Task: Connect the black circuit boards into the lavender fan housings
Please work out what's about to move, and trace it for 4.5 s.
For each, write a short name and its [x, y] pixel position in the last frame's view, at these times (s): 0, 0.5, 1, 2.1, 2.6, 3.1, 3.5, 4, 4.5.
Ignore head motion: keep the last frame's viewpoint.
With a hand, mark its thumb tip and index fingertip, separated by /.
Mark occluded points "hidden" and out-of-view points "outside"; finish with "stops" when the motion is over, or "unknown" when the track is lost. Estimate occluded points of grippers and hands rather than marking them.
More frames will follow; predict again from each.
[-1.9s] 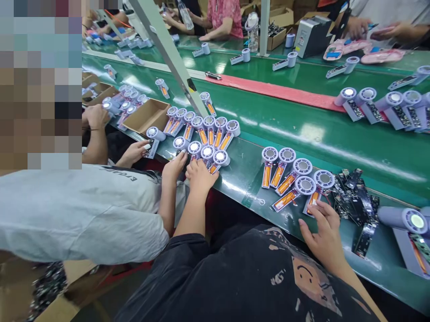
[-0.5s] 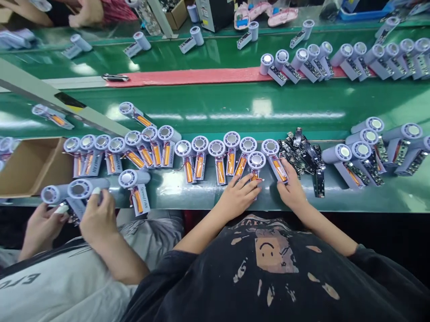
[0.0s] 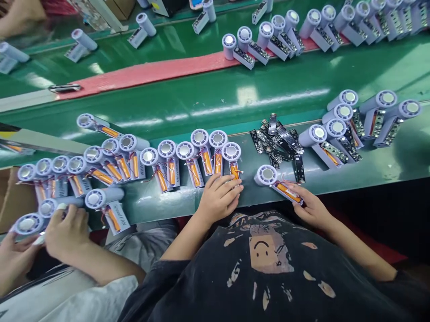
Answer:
lavender fan housing: [277, 183] [273, 188] [266, 185] [253, 185] [256, 190] stops
black circuit board: [298, 167] [299, 168] [260, 211] [238, 199] [246, 195] [243, 207] [237, 196] stops
left hand: [239, 194]/[245, 188] [260, 192]/[267, 184] [254, 206]/[263, 190] [251, 206]/[245, 198] [247, 194]/[249, 195] [239, 207]/[239, 207] [234, 202]/[240, 191] [238, 206]/[244, 190] [236, 205]/[242, 190]
right hand: [293, 201]/[283, 186] [298, 172]/[300, 160] [276, 211]/[271, 212] [259, 189]/[258, 189] [255, 191]/[252, 193] [253, 191]/[252, 194] stops

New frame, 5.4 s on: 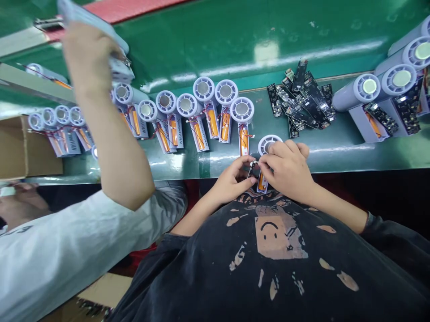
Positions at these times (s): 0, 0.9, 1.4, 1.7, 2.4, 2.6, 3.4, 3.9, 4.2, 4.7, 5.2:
black circuit board: [250, 169] [251, 168] [255, 167] [254, 176] [256, 169] [256, 169] [258, 173] [256, 168] stops
left hand: [255, 179]/[256, 162] [254, 174]/[254, 160] [256, 169]/[259, 162] [266, 178]/[264, 177] [263, 171]/[265, 175] [262, 173]/[261, 155] [263, 176]/[268, 161] [257, 171]/[258, 155] [264, 172]/[263, 170] [262, 167]/[262, 170] [259, 168]/[257, 156]
right hand: [261, 159]/[264, 167] [278, 170]/[277, 163] [280, 176]/[268, 178] [271, 170]/[267, 171] [268, 171]/[265, 170] [269, 165]/[268, 166] [269, 164]/[268, 170] [275, 166]/[272, 166] [268, 168]/[267, 170] [267, 169]/[262, 165] [269, 163]/[267, 166]

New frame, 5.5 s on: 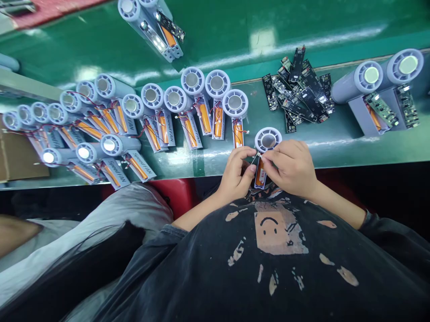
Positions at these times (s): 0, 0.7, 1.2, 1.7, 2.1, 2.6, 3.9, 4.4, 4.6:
lavender fan housing: [265, 157] [265, 155] [266, 156] [266, 153] [265, 151] [267, 147] [264, 150] [267, 153] [268, 152]
black circuit board: [255, 163] [255, 165] [256, 168] [261, 177] [268, 173] [282, 173] [280, 169] [285, 162] [286, 162]
left hand: [254, 165]/[256, 154] [257, 168]/[262, 157] [258, 171]/[264, 160] [254, 201]/[263, 154] [255, 169]/[268, 156] [261, 159]/[265, 158] [261, 152]/[271, 146] [261, 145]/[272, 132] [262, 150]/[274, 133]
right hand: [264, 158]/[264, 161] [265, 158]/[262, 163] [264, 158]/[266, 161] [257, 183]/[271, 185] [262, 180]/[265, 187] [278, 172]/[272, 176] [272, 168]/[274, 172] [281, 166]/[278, 152] [282, 165]/[277, 155]

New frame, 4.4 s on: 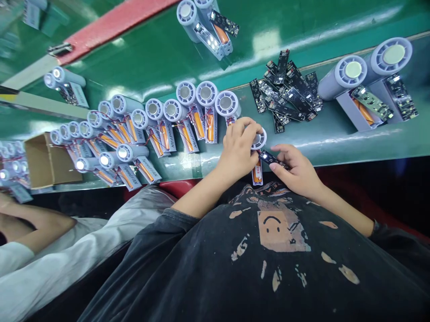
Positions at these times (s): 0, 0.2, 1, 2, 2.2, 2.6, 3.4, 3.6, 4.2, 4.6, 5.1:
black circuit board: [274, 161] [275, 161] [272, 162] [278, 160] [277, 159] [282, 159] [281, 158] [280, 159] [286, 160] [286, 164] [285, 167]
left hand: [252, 146]/[260, 133] [251, 150]/[260, 134] [249, 160]/[254, 153] [260, 155]/[265, 142] [262, 157]/[264, 143] [265, 158]/[266, 152] [268, 158]/[269, 152] [269, 159]/[272, 151] [270, 161]/[276, 154] [270, 161]/[275, 157] [269, 164]/[275, 161]
right hand: [270, 165]/[268, 151] [271, 164]/[267, 154] [270, 164]/[264, 154] [279, 163]/[273, 155] [276, 162]/[270, 154] [281, 162]/[279, 148] [288, 163]/[286, 154] [287, 162]/[285, 158] [293, 164]/[295, 150] [298, 168]/[295, 160] [287, 176]/[285, 167]

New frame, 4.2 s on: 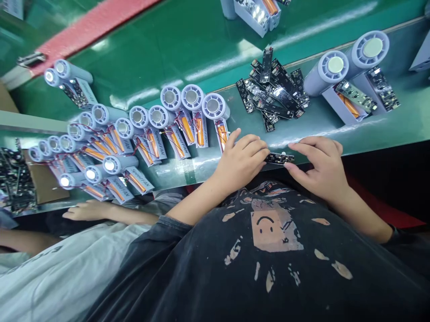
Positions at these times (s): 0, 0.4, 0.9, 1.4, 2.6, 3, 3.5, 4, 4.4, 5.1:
black circuit board: [277, 158] [278, 163] [277, 166] [277, 174] [277, 157] [277, 157] [278, 156] [273, 156] [274, 156] [277, 159]
left hand: [262, 161]/[268, 154] [262, 161]/[266, 156] [262, 165]/[267, 161] [257, 172]/[265, 175] [266, 158]/[266, 153] [267, 158]/[266, 154] [266, 165]/[272, 144] [264, 170]/[268, 161] [265, 169]/[269, 160] [265, 173]/[269, 163]
right hand: [285, 162]/[286, 148] [290, 166]/[286, 158] [280, 174]/[278, 165] [276, 180]/[273, 171] [284, 161]/[280, 152] [283, 160]/[282, 155] [283, 166]/[291, 136] [281, 169]/[277, 157] [282, 169]/[272, 160] [279, 161]/[277, 152]

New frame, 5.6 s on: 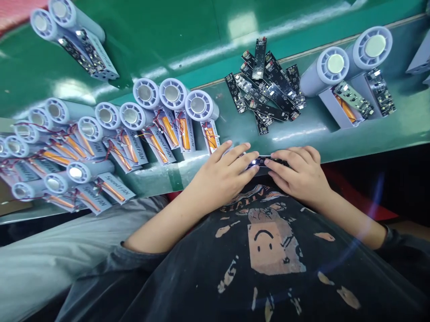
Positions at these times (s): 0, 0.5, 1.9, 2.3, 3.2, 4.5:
lavender fan housing: [247, 163] [243, 163] [246, 163] [305, 127] [370, 63] [361, 72]
lavender fan housing: [204, 119] [204, 119] [204, 119] [204, 119] [204, 119] [223, 145]
black circuit board: [265, 162] [264, 161] [263, 162] [321, 140] [372, 88] [343, 104]
left hand: [248, 177]/[257, 170] [245, 177]/[252, 171] [243, 171]/[249, 156] [238, 171]/[246, 155] [216, 166]/[229, 162] [211, 149]/[213, 147]
right hand: [272, 170]/[265, 164] [267, 168]/[261, 164] [267, 165]/[259, 164] [309, 150]/[307, 144] [348, 105]/[383, 77] [279, 144]/[275, 141]

